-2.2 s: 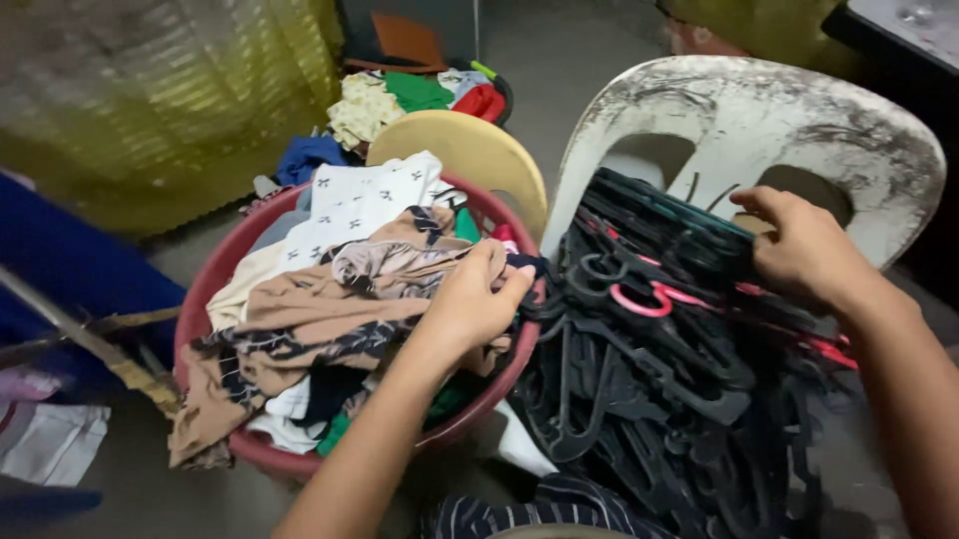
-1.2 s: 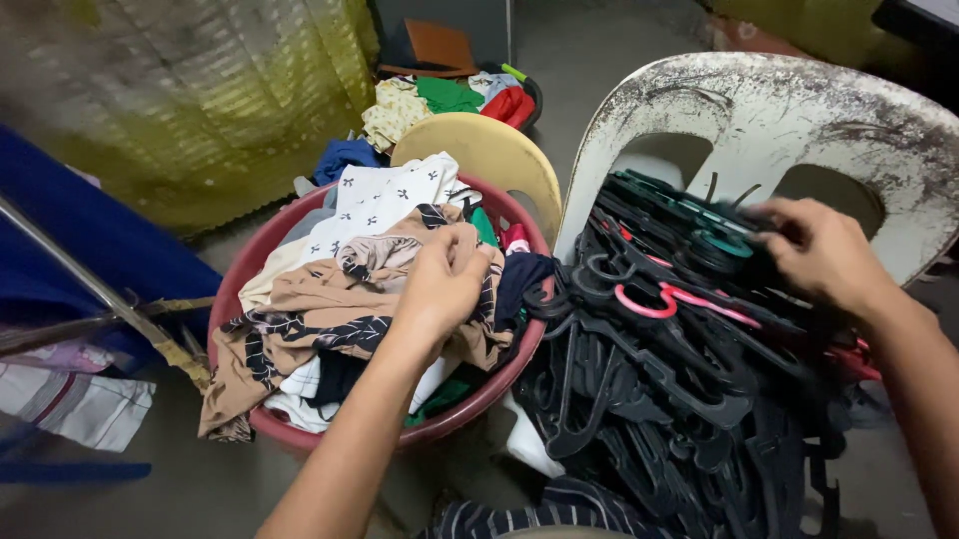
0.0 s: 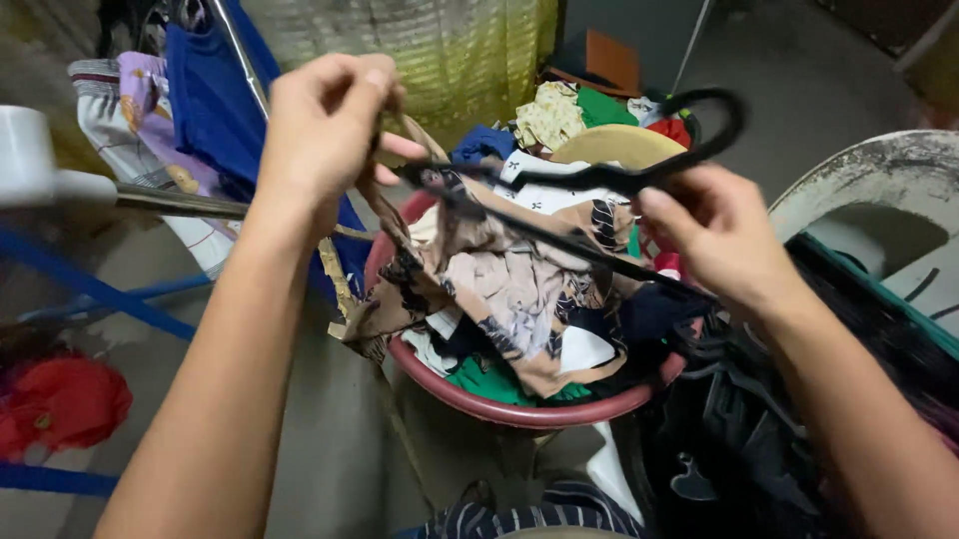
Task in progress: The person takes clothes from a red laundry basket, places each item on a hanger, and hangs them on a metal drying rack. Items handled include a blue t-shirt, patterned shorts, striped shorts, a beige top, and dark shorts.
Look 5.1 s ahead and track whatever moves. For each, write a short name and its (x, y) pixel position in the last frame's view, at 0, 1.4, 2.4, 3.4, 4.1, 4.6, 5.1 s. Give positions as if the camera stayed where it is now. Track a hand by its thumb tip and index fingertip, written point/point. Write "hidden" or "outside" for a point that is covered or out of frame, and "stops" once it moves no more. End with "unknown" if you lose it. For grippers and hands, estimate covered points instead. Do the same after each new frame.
beige patterned strappy top: (494, 292) (493, 299) (463, 306) (488, 496) outside outside outside
black plastic hanger: (584, 202) (493, 188) (508, 159) (499, 373) (182, 518) outside outside
left hand: (390, 77)/(404, 89) (378, 196)/(388, 195) (344, 217)/(300, 158) outside/(475, 516) outside outside outside
right hand: (643, 194)/(637, 180) (690, 252)/(687, 259) (648, 188)/(647, 186) (696, 435)/(684, 436) (375, 538)/(395, 537) outside outside

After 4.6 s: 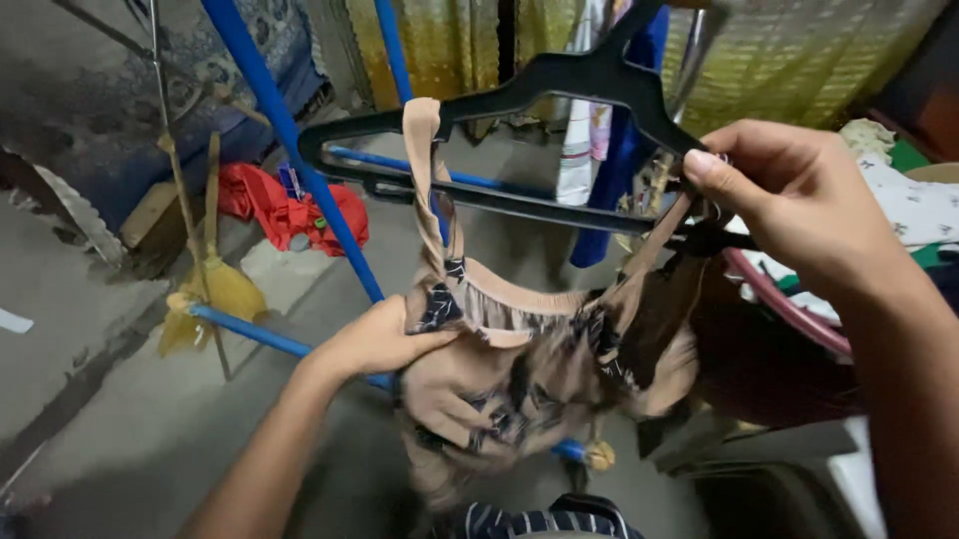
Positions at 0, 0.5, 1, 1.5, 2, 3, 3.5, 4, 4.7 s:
beige patterned strappy top: (532, 374) (493, 296) (498, 256) (486, 258) (501, 216) (504, 120) (546, 100) (568, 119) (552, 119)
black plastic hanger: (569, 120) (453, 76) (445, 52) (463, 63) (471, 57) outside outside outside outside
left hand: (456, 337)/(427, 338) (314, 90)/(289, 53) (391, 81)/(394, 98) (410, 102)/(411, 116) (429, 79)/(433, 84) (422, 16)/(426, 16) (404, 1)/outside outside outside
right hand: (684, 163)/(686, 181) (599, 113)/(597, 117) (598, 71)/(588, 67) (599, 109)/(601, 129) (605, 129)/(586, 131) outside outside outside (606, 16)/(613, 25)

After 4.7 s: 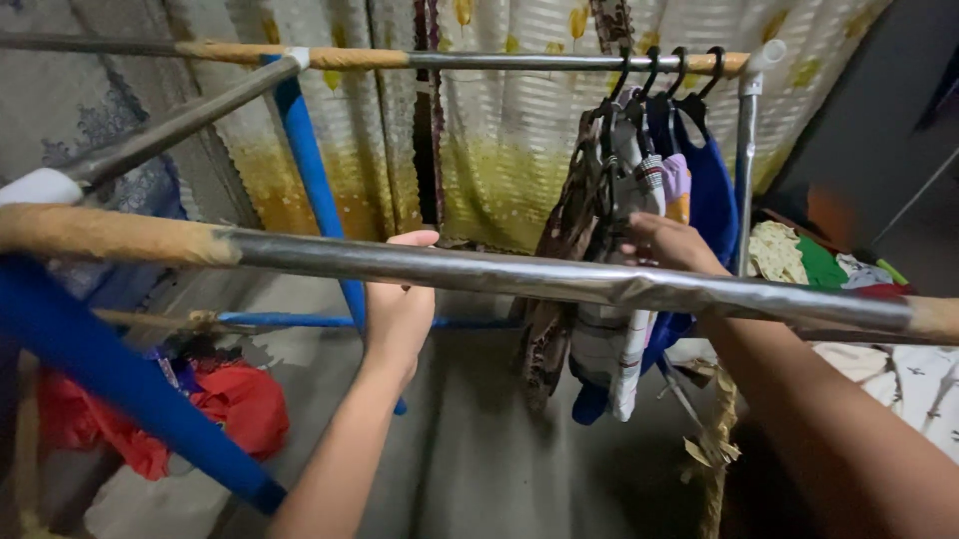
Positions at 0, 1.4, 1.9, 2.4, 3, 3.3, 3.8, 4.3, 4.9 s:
left hand: (425, 256)/(431, 234) (557, 297)/(557, 286) (642, 361)/(634, 330) (753, 498)/(726, 435) outside outside outside outside outside
right hand: (631, 219)/(630, 221) (721, 309)/(701, 307) (760, 356)/(742, 328) (849, 476)/(815, 417) outside outside outside outside outside

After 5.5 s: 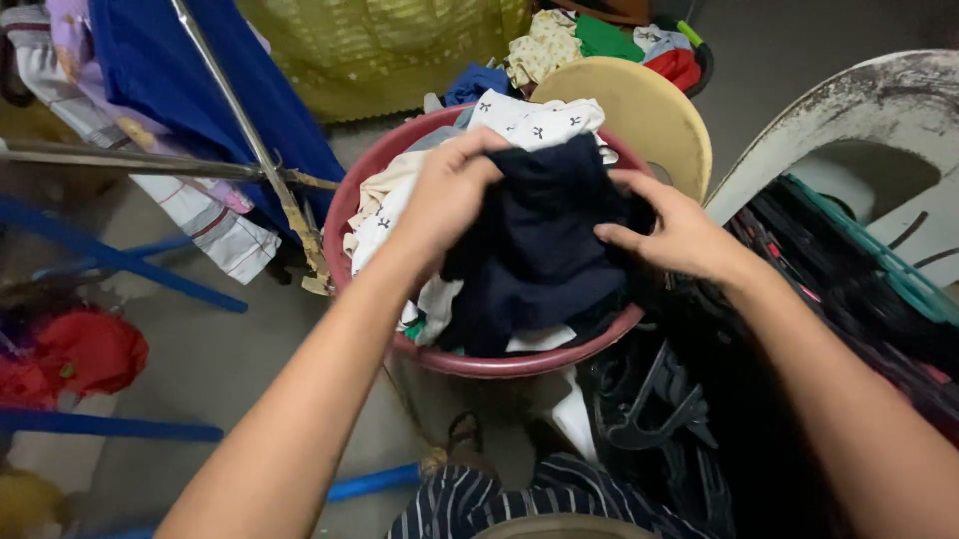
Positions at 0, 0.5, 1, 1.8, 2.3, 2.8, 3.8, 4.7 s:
navy shorts with white panels: (539, 247) (488, 193) (504, 199) (545, 287) (579, 271) (597, 265) (591, 262) (515, 249)
green plastic hanger: (877, 252) (877, 252) (877, 252) (877, 252) (877, 252) (877, 252) (940, 175) outside
left hand: (498, 177)/(520, 162) (389, 115)/(383, 73) (419, 136)/(377, 142) (473, 271)/(452, 255) (529, 245)/(510, 236) (645, 229)/(615, 210) (572, 206)/(571, 186) (492, 142)/(471, 149)
right hand: (602, 229)/(607, 182) (568, 101)/(565, 108) (547, 83)/(544, 108) (617, 296)/(630, 266) (758, 249)/(747, 219) outside/(934, 259) outside outside

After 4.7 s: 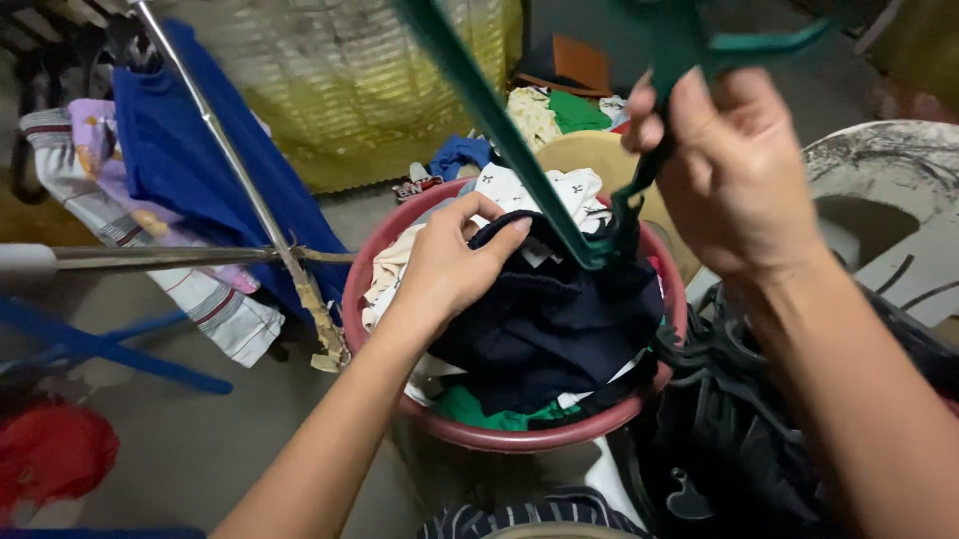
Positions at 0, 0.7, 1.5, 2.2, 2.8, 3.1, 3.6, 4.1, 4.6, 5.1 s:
navy shorts with white panels: (547, 322) (502, 308) (503, 327) (402, 314) (410, 404) outside outside outside outside outside
green plastic hanger: (644, 90) (523, 172) (507, 223) (475, 190) (421, 193) (536, 457) outside outside outside outside
left hand: (526, 226)/(505, 233) (420, 213)/(417, 199) (407, 215)/(411, 215) (349, 214)/(355, 215) (221, 259)/(236, 248) (225, 422)/(206, 423) outside outside outside outside
right hand: (678, 91)/(675, 82) (582, 190)/(576, 199) (547, 226)/(567, 254) (562, 183)/(549, 172) (746, 210)/(748, 219) outside outside/(617, 478) outside outside outside

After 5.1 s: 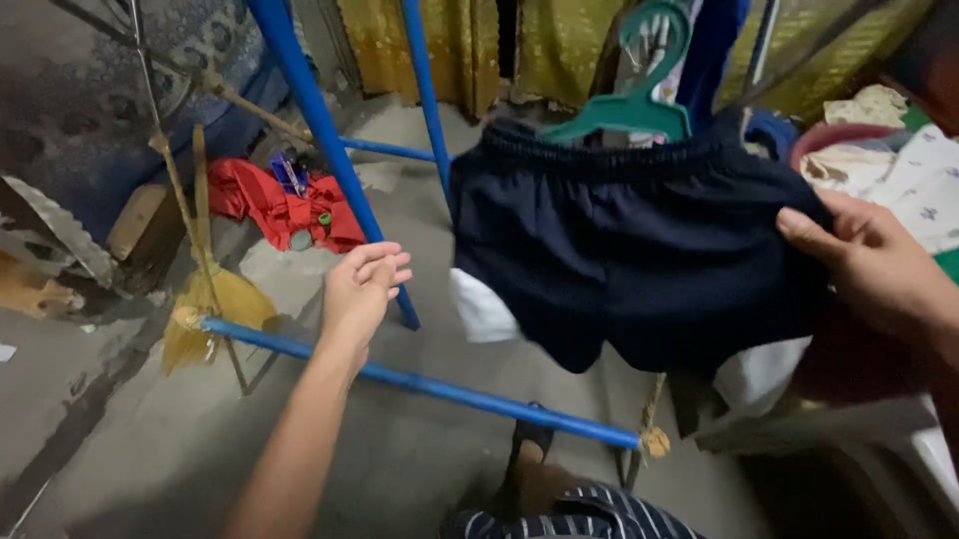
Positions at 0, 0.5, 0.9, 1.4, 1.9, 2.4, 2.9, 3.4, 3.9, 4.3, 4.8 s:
navy shorts with white panels: (629, 247) (604, 152) (599, 73) outside outside outside outside stops
green plastic hanger: (629, 114) (595, 47) outside outside outside outside stops
left hand: (389, 262)/(401, 252) (411, 140)/(425, 135) (436, 98)/(445, 86) (434, 49)/(449, 36) (441, 34)/(457, 18) (444, 36)/(458, 23) (453, 44)/(465, 32) (466, 37)/(481, 28) (489, 47)/(508, 37) (538, 51)/(550, 36) (621, 50)/(629, 31)
right hand: (778, 221)/(748, 209) (691, 157)/(674, 152) (667, 79)/(666, 100) outside/(653, 9) outside outside outside (610, 44)/(637, 26) (632, 113)/(655, 95) (641, 77)/(660, 55) (660, 75)/(688, 34)

